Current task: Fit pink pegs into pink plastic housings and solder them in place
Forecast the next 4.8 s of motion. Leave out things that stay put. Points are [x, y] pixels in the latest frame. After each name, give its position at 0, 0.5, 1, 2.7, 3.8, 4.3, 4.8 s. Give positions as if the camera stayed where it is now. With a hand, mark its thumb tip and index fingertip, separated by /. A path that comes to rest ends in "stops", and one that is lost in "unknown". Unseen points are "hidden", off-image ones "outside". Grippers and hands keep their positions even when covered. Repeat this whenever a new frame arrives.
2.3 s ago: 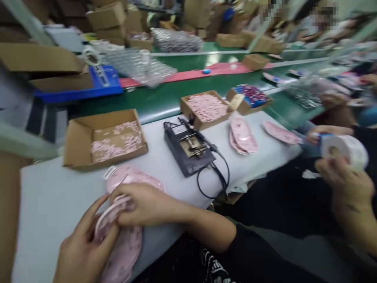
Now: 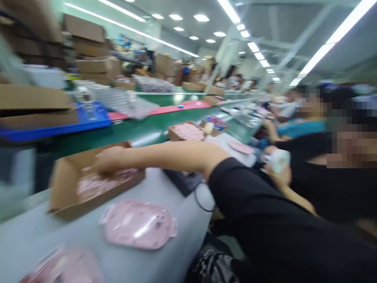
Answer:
pink oval plastic housing: [138, 224] [138, 224] [126, 219] [154, 228] [156, 226] [156, 222] [157, 219]

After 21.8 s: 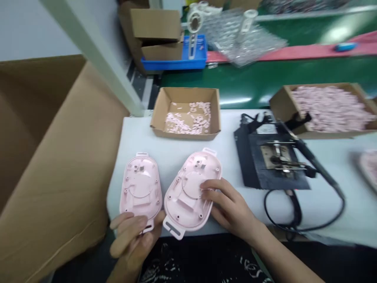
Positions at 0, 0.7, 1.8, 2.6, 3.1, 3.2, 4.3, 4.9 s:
pink oval plastic housing: [141, 191] [163, 182] [165, 185] [161, 188] [162, 189] [163, 187] [147, 182] [143, 179]
pink oval plastic housing: [193, 191] [194, 186] [194, 186] [194, 186] [194, 186] [194, 186] [194, 186] [195, 182]
left hand: [156, 209]/[142, 220] [157, 163]/[150, 148] [156, 169]/[155, 155] [155, 175]/[146, 163] [157, 173]/[147, 163] [156, 171]/[147, 162] [156, 167]/[153, 149] [188, 185]/[190, 171]
right hand: [209, 200]/[201, 198] [194, 118]/[197, 118] [157, 163]/[159, 165] [153, 169]/[144, 159] [157, 167]/[145, 158] [157, 168]/[145, 158] [192, 116]/[192, 111] [197, 180]/[190, 175]

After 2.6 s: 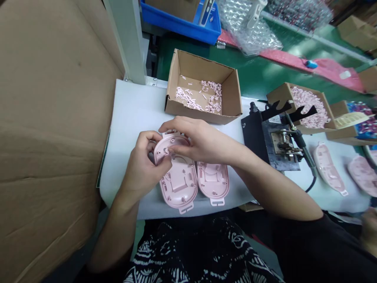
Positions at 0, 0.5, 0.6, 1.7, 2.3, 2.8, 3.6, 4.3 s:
pink oval plastic housing: [176, 171] [175, 173] [175, 171] [160, 165] [155, 161] stops
pink oval plastic housing: [213, 171] [213, 171] [213, 171] [213, 171] [214, 164] [217, 166] [214, 166] [214, 167]
left hand: [171, 156]/[161, 141] [171, 154]/[159, 141] [169, 152]/[157, 140] [179, 145]/[173, 123] [205, 168]/[206, 153] [210, 168]/[209, 152] [208, 170]/[205, 157] [205, 163]/[208, 144]
right hand: [172, 148]/[160, 134] [174, 147]/[159, 134] [172, 148]/[157, 134] [211, 92]/[209, 86] [219, 161]/[210, 156] [222, 156]/[216, 154] [216, 147]/[210, 147] [214, 143]/[209, 146]

